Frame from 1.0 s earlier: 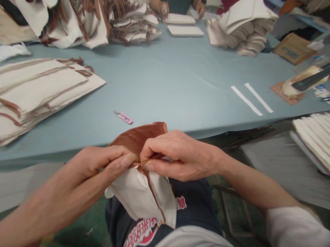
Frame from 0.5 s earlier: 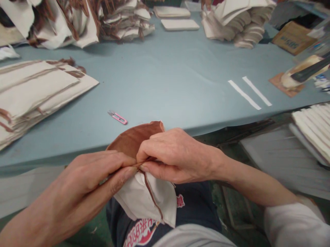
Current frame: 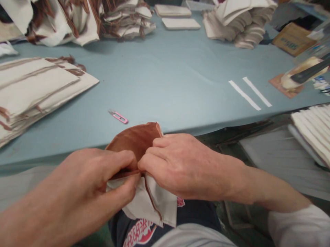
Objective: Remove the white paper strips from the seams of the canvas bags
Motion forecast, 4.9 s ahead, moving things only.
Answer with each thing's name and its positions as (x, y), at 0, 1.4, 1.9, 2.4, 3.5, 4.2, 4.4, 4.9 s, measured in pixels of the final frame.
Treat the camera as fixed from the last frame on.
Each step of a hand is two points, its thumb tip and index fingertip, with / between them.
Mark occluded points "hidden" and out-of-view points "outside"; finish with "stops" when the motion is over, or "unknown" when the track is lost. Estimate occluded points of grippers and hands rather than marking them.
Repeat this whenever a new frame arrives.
white canvas bag with brown lining: (144, 183) (141, 196) (140, 185) (128, 162) (162, 172) (160, 176) (158, 179) (152, 183)
left hand: (132, 172)/(122, 189) (137, 184)/(132, 200) unknown
right hand: (146, 166)/(153, 175) (146, 183)/(151, 186) (144, 138)/(148, 142) (158, 143)/(148, 148) (167, 145)/(154, 146) (154, 159)/(155, 159) (154, 154)/(153, 162) (148, 164)/(150, 163)

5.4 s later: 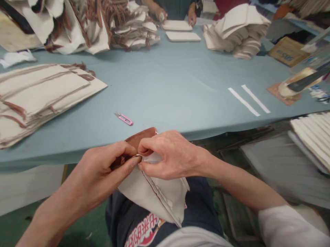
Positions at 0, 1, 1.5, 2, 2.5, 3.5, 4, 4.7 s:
white canvas bag with brown lining: (151, 181) (155, 173) (162, 172) (160, 169) (152, 171) (163, 185) (164, 180) (160, 161)
left hand: (137, 158)/(135, 165) (127, 163)/(144, 158) (136, 157)/(145, 151) unknown
right hand: (143, 163)/(144, 161) (148, 160)/(148, 160) (153, 158)/(154, 158) (155, 153)/(153, 159) (152, 165)/(154, 168) (146, 181)/(158, 162) (143, 171)/(158, 154) (162, 143)/(173, 139)

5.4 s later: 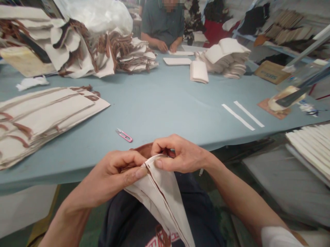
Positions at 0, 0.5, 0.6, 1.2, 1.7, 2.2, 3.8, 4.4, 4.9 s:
white canvas bag with brown lining: (157, 187) (161, 188) (162, 189) (162, 197) (162, 197) (164, 196) (160, 195) (160, 196) (155, 201)
left hand: (151, 170)/(148, 179) (152, 172)/(153, 187) (152, 173)/(153, 189) (153, 180)/(149, 192) (152, 172)/(155, 186) (154, 178)/(159, 188) (142, 179)/(145, 185) (144, 175)/(150, 182) (139, 185)/(147, 179)
right hand: (154, 166)/(159, 164) (149, 177)/(158, 170) (152, 174)/(158, 171) (154, 180)/(160, 179) (157, 175)/(160, 176) (160, 173)/(164, 176) (154, 176)/(155, 179) (152, 175)/(155, 179) (157, 188)/(158, 192)

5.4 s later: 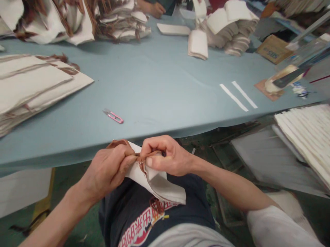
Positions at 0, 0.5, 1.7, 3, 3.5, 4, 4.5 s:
white canvas bag with brown lining: (147, 175) (158, 180) (159, 173) (153, 172) (157, 177) (152, 183) (155, 183)
left hand: (133, 157)/(131, 166) (149, 167)/(140, 171) (142, 158)/(130, 171) (134, 153)/(136, 170) (127, 150)/(128, 167) (117, 157)/(115, 168) (104, 132)/(121, 166)
right hand: (147, 165)/(146, 167) (155, 167)/(151, 169) (150, 160)/(158, 166) (143, 148)/(150, 159) (146, 151)/(146, 159) (134, 157)/(155, 149) (164, 111)/(159, 147)

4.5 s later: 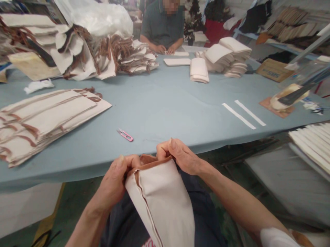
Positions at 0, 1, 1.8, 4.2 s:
white canvas bag with brown lining: (161, 200) (155, 174) (162, 177) (176, 155)
white paper strip: (239, 116) (239, 116) (239, 116) (188, 120)
left hand: (124, 154)/(133, 182) (141, 156)/(140, 164) (146, 160)/(140, 164) (162, 143)/(156, 151)
right hand: (168, 139)/(166, 166) (150, 157)/(162, 161) (156, 154)/(167, 155) (187, 131)/(186, 133)

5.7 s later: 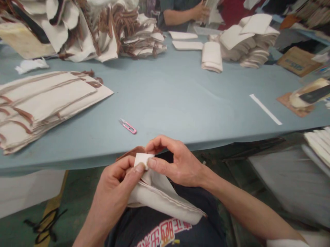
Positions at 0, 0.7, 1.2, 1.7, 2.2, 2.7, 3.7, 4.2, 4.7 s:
white canvas bag with brown lining: (155, 191) (154, 187) (155, 181) (147, 177) (146, 175) (145, 178) (141, 175) (140, 166) (145, 171)
white paper strip: (144, 161) (154, 157) (160, 149) (157, 160) (161, 176) (156, 179) (157, 171) (158, 171) (156, 172)
left hand: (145, 164)/(142, 175) (149, 166)/(150, 169) (148, 169)/(147, 158) (147, 172)/(143, 183) (144, 167)/(141, 188) (146, 166)/(134, 196) (139, 167)/(131, 193) (143, 170)/(149, 173) (148, 171)/(148, 180)
right hand: (144, 162)/(146, 159) (152, 167)/(149, 163) (152, 151)/(154, 154) (153, 156)/(157, 160) (154, 170)/(156, 176) (151, 170)/(152, 175) (142, 167)/(151, 165) (143, 166)/(150, 167) (143, 173)/(151, 171)

